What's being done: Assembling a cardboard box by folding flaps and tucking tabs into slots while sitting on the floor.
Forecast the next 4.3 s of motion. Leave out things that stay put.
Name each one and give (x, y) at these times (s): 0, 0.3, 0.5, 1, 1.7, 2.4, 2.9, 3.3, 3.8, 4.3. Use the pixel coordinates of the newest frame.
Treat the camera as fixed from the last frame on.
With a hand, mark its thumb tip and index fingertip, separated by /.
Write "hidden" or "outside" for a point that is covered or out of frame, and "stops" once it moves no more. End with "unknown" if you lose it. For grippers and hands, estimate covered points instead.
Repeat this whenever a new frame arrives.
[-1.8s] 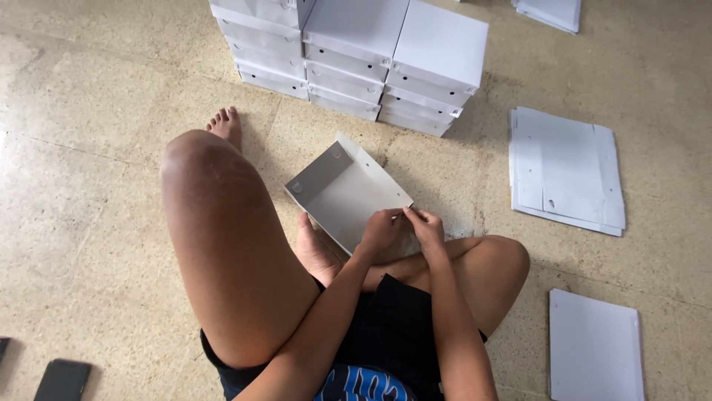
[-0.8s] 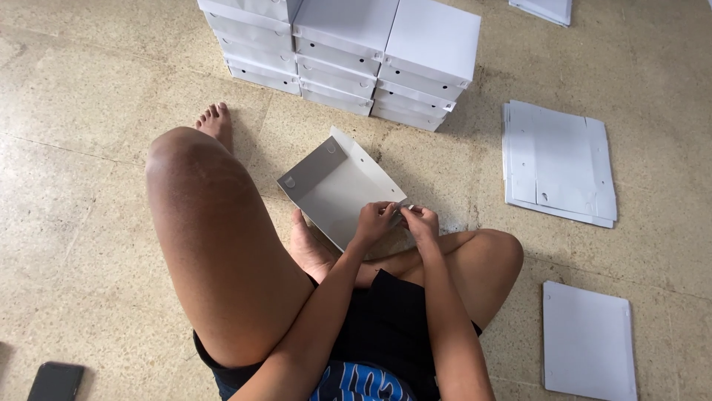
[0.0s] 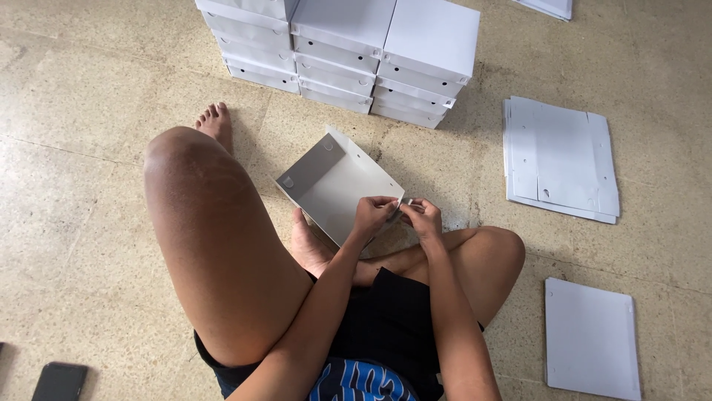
open white cardboard box with grey interior: (339, 187) (337, 184) (338, 186) (336, 184) (333, 185) (335, 187) (339, 186) (373, 176) (374, 185) (361, 188)
left hand: (395, 205)/(393, 202) (390, 206)/(389, 205) (390, 205)/(390, 203) (389, 206)/(389, 205) (386, 205)/(388, 206) (388, 210)/(389, 205) (387, 211)/(387, 217) (376, 220)/(374, 220) (384, 223)/(377, 214) (394, 218)/(406, 198)
right hand: (397, 205)/(406, 201) (396, 209)/(402, 203) (396, 210)/(403, 205) (399, 206)/(407, 200) (393, 210)/(402, 205) (390, 218)/(403, 195) (391, 218)/(395, 211) (407, 206)/(414, 206) (411, 209)/(434, 201) (413, 211)/(420, 209)

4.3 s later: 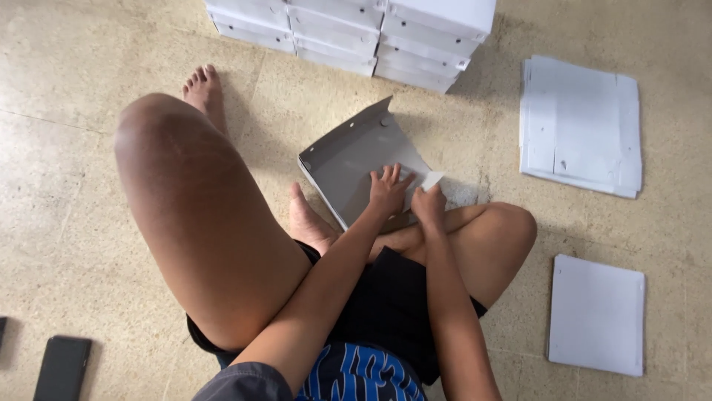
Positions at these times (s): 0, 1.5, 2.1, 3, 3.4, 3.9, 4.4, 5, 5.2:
open white cardboard box with grey interior: (365, 165) (359, 142) (358, 146) (357, 148) (362, 140) (361, 142) stops
left hand: (399, 197)/(413, 176) (389, 182)/(386, 169) (374, 189)/(383, 165) (367, 198)/(364, 172) (386, 191)/(382, 189) (398, 190)/(395, 187) (395, 187)/(394, 187) stops
right hand: (419, 190)/(427, 188) (398, 192)/(401, 188) (398, 191)/(407, 176) (404, 190)/(395, 167) (399, 181)/(414, 165) (401, 180)/(400, 184) (404, 183)/(406, 181) (397, 186)/(404, 182) (396, 188)/(404, 183)

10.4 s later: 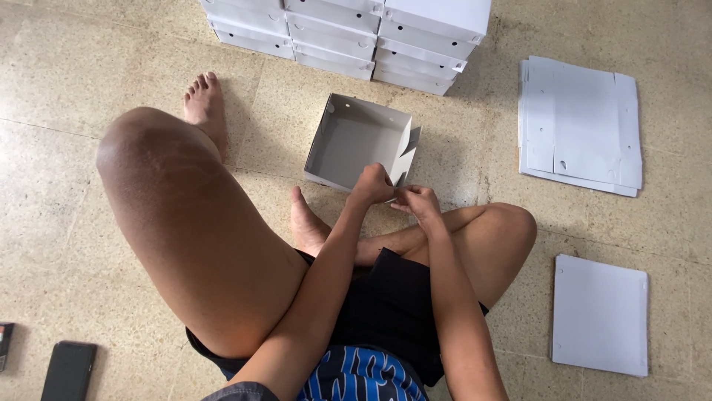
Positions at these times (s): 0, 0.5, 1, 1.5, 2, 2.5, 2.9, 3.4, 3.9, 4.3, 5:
open white cardboard box with grey interior: (360, 145) (360, 146) (362, 145) (354, 150) (362, 181) stops
left hand: (399, 192)/(390, 188) (392, 191)/(387, 187) (391, 190)/(391, 184) (388, 191)/(389, 183) (391, 228)/(392, 226) (394, 185)/(392, 172) (403, 179)/(411, 154) (406, 189)/(415, 180) (410, 174)/(412, 171) stops
right hand: (395, 189)/(398, 193) (395, 191)/(395, 194) (399, 187)/(397, 191) (394, 203)/(390, 194) (409, 182)/(412, 179) (407, 184)/(414, 174) (409, 182)/(416, 176) (420, 180)/(418, 181) stops

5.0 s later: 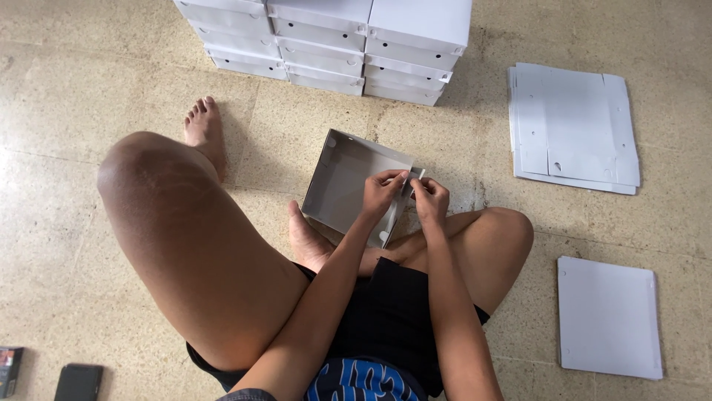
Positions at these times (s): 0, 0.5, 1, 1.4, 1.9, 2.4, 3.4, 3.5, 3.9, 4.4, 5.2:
open white cardboard box with grey interior: (358, 186) (361, 185) (355, 183) (354, 184) (351, 183) (354, 183) (352, 185) (351, 185) (353, 186) (351, 186) (391, 149)
left hand: (407, 176)/(406, 174) (410, 176)/(409, 175) (404, 177)/(404, 176) (403, 175)/(402, 173) (402, 174)/(400, 171) (405, 178)/(403, 174) (406, 176)/(394, 161) (406, 175)/(396, 161) (405, 175)/(405, 166) (397, 189)/(401, 177) (366, 172)/(370, 175)
right hand: (415, 181)/(413, 183) (412, 179)/(415, 180) (410, 178)/(414, 178) (408, 179)/(411, 177) (410, 182)/(408, 182) (407, 180)/(410, 181) (411, 183)/(412, 173) (411, 184)/(412, 171) (412, 191)/(410, 169) (410, 198)/(411, 171) (400, 197)/(409, 185)

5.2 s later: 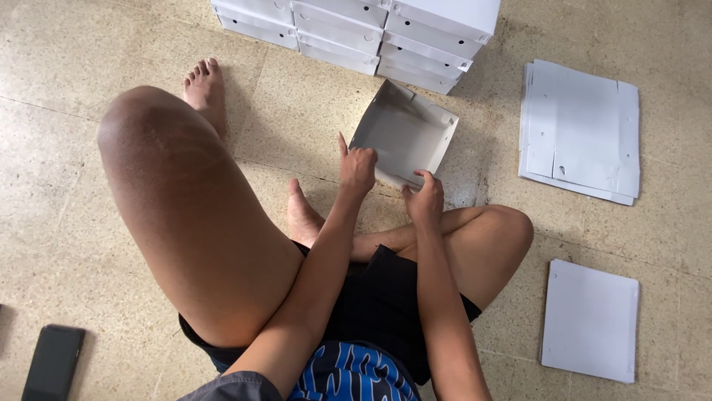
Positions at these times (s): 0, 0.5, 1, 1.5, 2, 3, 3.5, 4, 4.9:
open white cardboard box with grey interior: (403, 136) (405, 136) (400, 138) (383, 121) (403, 139) (388, 131) (395, 142) (389, 118) (396, 141)
left hand: (374, 157)/(377, 161) (382, 166)/(378, 136) (371, 165)/(367, 152) (359, 159)/(344, 138) (378, 173)/(363, 150) (362, 165)/(351, 148) (367, 169)/(358, 154) (378, 151)/(343, 137) (372, 161)/(358, 145)
right hand: (405, 188)/(415, 176) (410, 186)/(423, 174) (405, 181)/(420, 172) (399, 193)/(397, 186) (406, 188)/(431, 177) (404, 188)/(439, 172) (398, 185)/(413, 186) (398, 193)/(387, 191) (400, 183)/(415, 183)

